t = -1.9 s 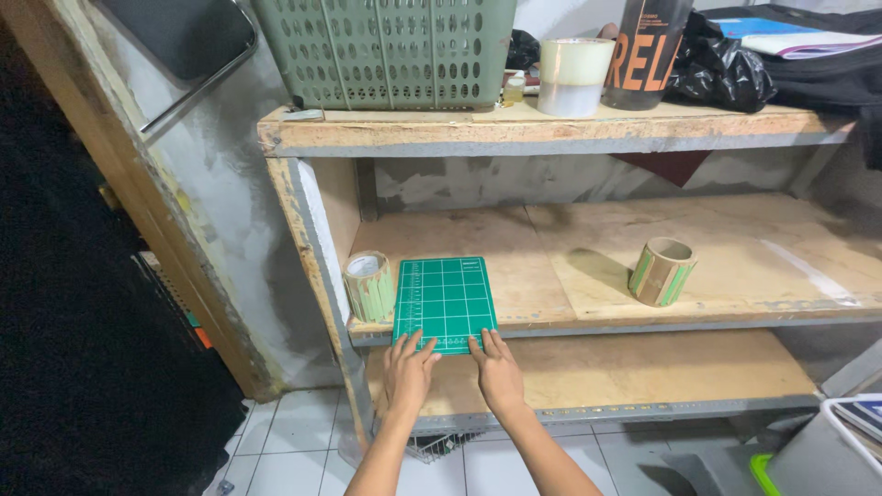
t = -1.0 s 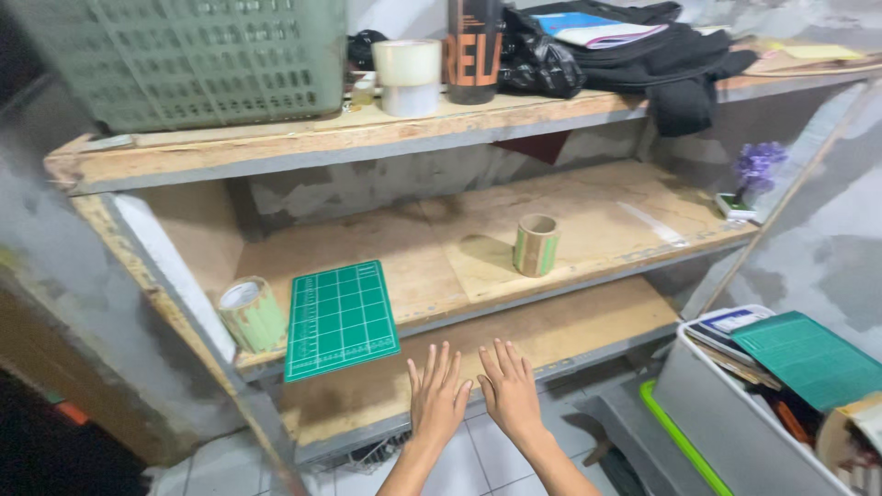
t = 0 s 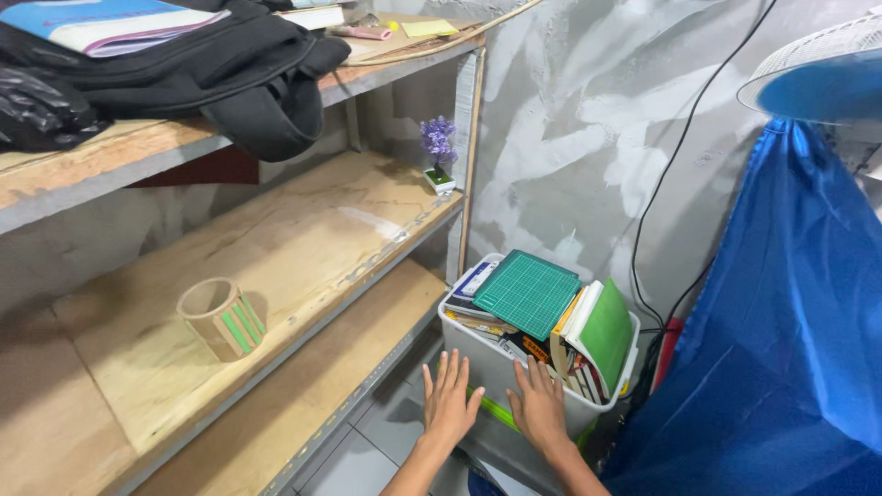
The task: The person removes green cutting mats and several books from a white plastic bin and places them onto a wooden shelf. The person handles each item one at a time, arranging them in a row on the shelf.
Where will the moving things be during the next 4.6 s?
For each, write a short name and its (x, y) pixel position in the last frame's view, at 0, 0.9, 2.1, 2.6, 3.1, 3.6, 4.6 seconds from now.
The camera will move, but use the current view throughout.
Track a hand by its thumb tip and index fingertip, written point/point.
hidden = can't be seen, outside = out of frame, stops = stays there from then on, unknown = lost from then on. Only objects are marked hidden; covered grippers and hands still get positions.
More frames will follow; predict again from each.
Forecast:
bright green fine-grid cutting mat: (528, 293) (528, 293) (517, 303) (506, 312) (468, 328) (417, 350) outside
left hand: (481, 391)/(463, 359) (500, 335)/(498, 312) (507, 345)/(480, 313) (500, 354)/(471, 322) (451, 377)/(418, 369) (404, 419)/(365, 408) outside
right hand: (509, 393)/(518, 361) (509, 339)/(519, 318) (517, 352)/(548, 343) (514, 361)/(543, 352) (503, 375)/(524, 356) (468, 407)/(483, 380) outside/(285, 489)

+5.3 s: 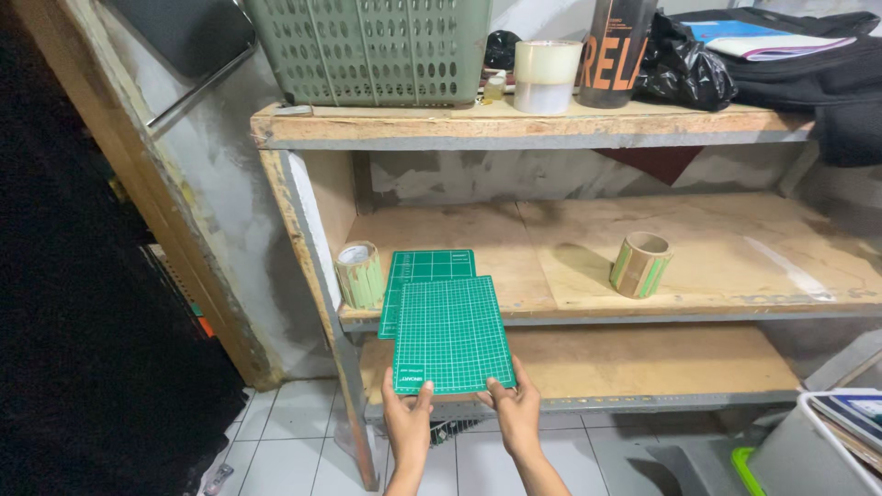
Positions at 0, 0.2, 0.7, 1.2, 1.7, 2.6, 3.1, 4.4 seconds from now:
bright green fine-grid cutting mat: (451, 332) (437, 324) (433, 302) (434, 295) (433, 296) (432, 299) (432, 299) hidden
left hand: (430, 386)/(391, 371) (424, 380)/(374, 357) (415, 355)/(375, 336) (418, 342)/(381, 327) (418, 342)/(377, 322) (437, 353)/(429, 327) (529, 397)/(523, 361) outside/(839, 460)
right hand: (493, 380)/(506, 353) (473, 368)/(489, 343) (464, 348)/(488, 327) (466, 333)/(486, 315) (461, 337)/(487, 312) (451, 358)/(459, 330) (542, 402)/(557, 370) outside

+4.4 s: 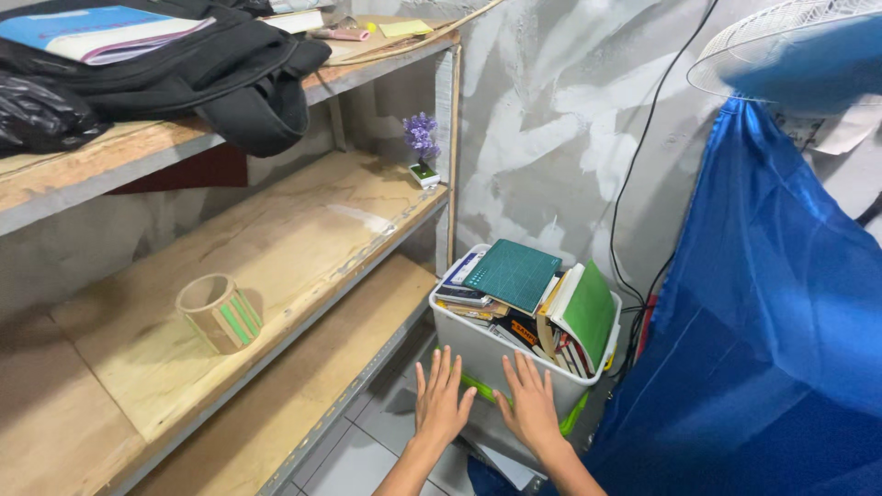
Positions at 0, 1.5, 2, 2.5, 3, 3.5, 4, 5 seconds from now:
dark teal cutting mat with printed dots: (513, 274) (513, 274) (510, 273) (506, 282) (504, 297) (498, 314) (469, 329) (326, 418)
left hand: (473, 390)/(456, 356) (498, 306)/(496, 288) (498, 311)/(498, 295) (495, 325)/(490, 307) (479, 334)/(453, 310) (476, 358)/(450, 331) (460, 384)/(422, 361) outside/(268, 490)
right hand: (497, 395)/(507, 357) (505, 314)/(514, 294) (507, 316)/(513, 299) (508, 333)/(514, 313) (511, 336)/(533, 325) (514, 359)/(541, 329) (504, 379)/(521, 341) (405, 448)/(407, 398)

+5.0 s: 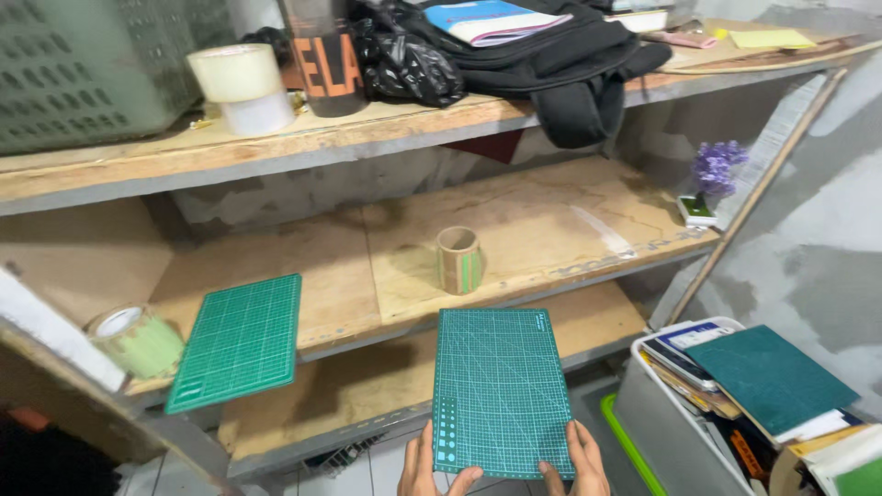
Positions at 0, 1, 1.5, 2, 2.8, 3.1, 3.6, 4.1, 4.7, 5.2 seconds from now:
dark teal cutting mat with printed dots: (500, 390) (268, 403) (245, 371) (253, 335) (261, 331) stops
left hand: (477, 468)/(434, 413) (241, 482)/(176, 464) (206, 451)/(178, 423) (218, 400)/(195, 383) (223, 394)/(204, 378) (219, 399)/(202, 379) (219, 396)/(197, 378) (244, 402)/(220, 377) (452, 419)/(440, 377) (632, 450)/(618, 401)
right hand: (548, 463)/(573, 422) (319, 446)/(337, 398) (274, 427)/(293, 389) (277, 386)/(288, 362) (282, 382)/(295, 355) (285, 381)/(295, 359) (288, 376)/(289, 357) (305, 392)/(310, 360) (476, 430)/(492, 396) (647, 469)/(675, 438)

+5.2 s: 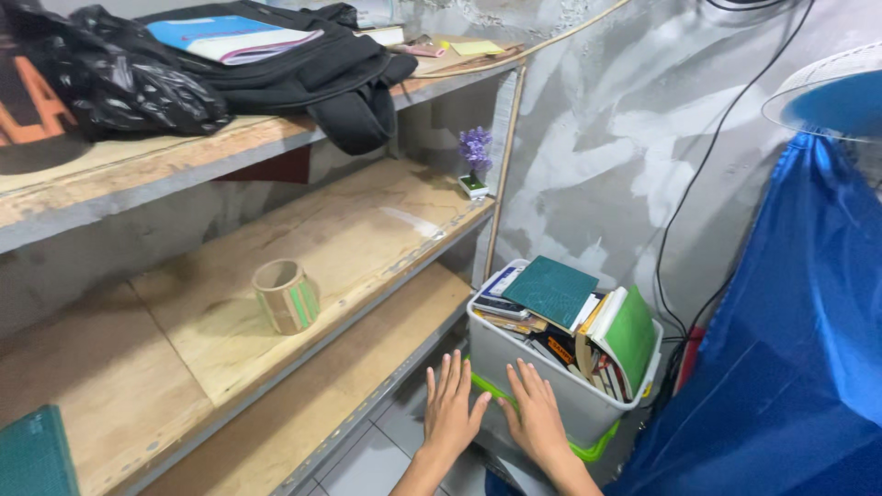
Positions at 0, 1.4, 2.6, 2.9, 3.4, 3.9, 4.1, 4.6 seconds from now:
dark teal grid cutting mat: (550, 289) (550, 289) (534, 309) (531, 315) (511, 320) (464, 346) (435, 371) (316, 447)
left hand: (487, 395)/(464, 361) (524, 322)/(524, 300) (520, 346)/(499, 317) (509, 345)/(497, 327) (494, 357)/(480, 337) (455, 396)/(433, 376) (433, 428)/(408, 408) outside
right hand: (503, 403)/(511, 367) (535, 328)/(547, 308) (528, 347)/(560, 344) (532, 363)/(554, 350) (522, 369)/(536, 350) (489, 400)/(495, 365) (468, 425)/(469, 383) (372, 485)/(368, 437)

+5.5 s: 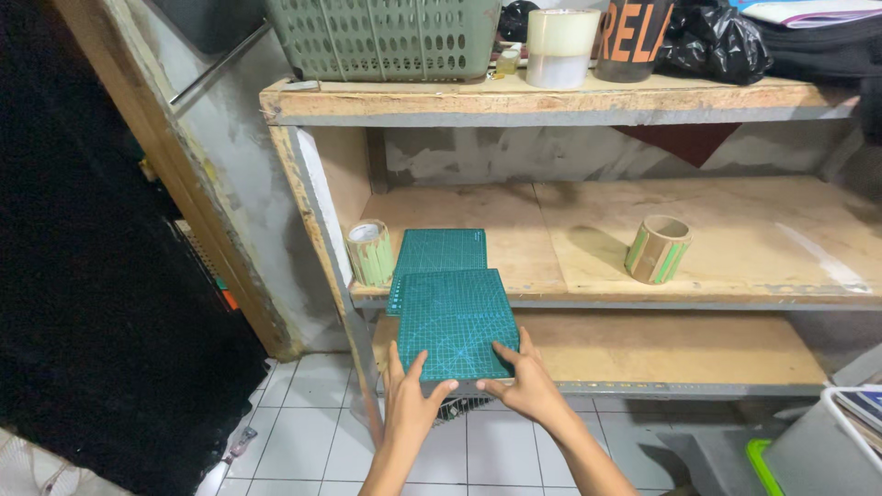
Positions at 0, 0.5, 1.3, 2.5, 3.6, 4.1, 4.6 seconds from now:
dark teal grid cutting mat: (456, 322) (451, 298) (448, 274) (451, 274) (441, 273) (441, 273) hidden
left hand: (455, 385)/(423, 351) (436, 349)/(416, 329) (431, 319)/(416, 297) (429, 319)/(420, 297) (628, 413)/(622, 370) (793, 491)/(789, 443) outside
right hand: (480, 388)/(495, 342) (468, 349)/(482, 322) (460, 319)/(475, 298) (472, 322)/(474, 300) (636, 420)/(661, 392) outside/(838, 479) outside

